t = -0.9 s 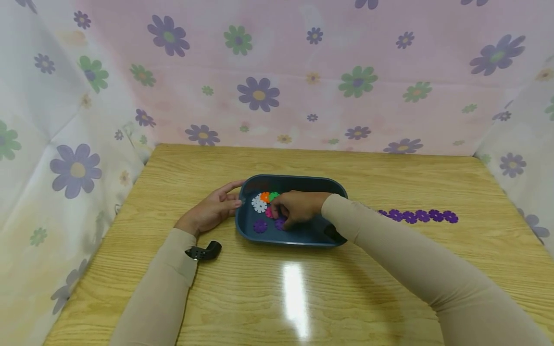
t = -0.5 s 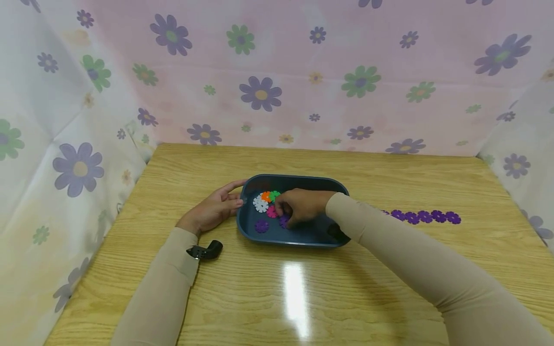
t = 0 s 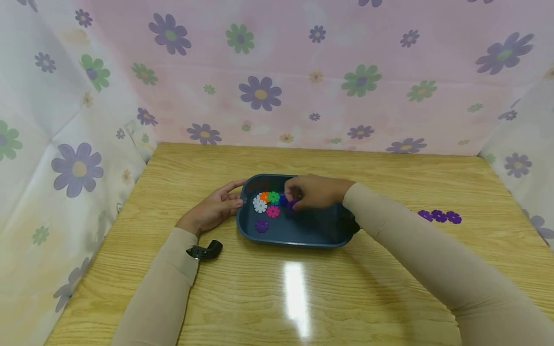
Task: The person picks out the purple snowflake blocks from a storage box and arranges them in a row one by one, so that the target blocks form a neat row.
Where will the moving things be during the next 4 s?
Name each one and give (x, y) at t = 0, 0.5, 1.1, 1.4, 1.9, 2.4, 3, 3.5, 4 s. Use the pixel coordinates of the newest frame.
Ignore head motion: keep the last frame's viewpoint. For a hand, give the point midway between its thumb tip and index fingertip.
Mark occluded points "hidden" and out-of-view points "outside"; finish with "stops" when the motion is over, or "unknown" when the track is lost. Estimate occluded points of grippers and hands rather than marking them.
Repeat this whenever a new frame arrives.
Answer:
purple snowflake block: (293, 204) (349, 178) (435, 194) (452, 200) (471, 211) (471, 215) (469, 217) (471, 218) (474, 219)
right hand: (298, 207) (355, 178) (443, 192) (460, 198) (482, 207) (480, 212) (480, 213) (434, 176) (330, 167)

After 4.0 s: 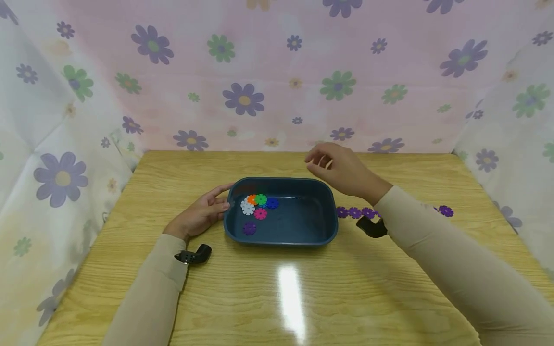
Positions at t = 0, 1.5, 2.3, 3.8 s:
purple snowflake block: (249, 229) (249, 227) (299, 176) hidden
right hand: (311, 167) (252, 229) (302, 174) unknown

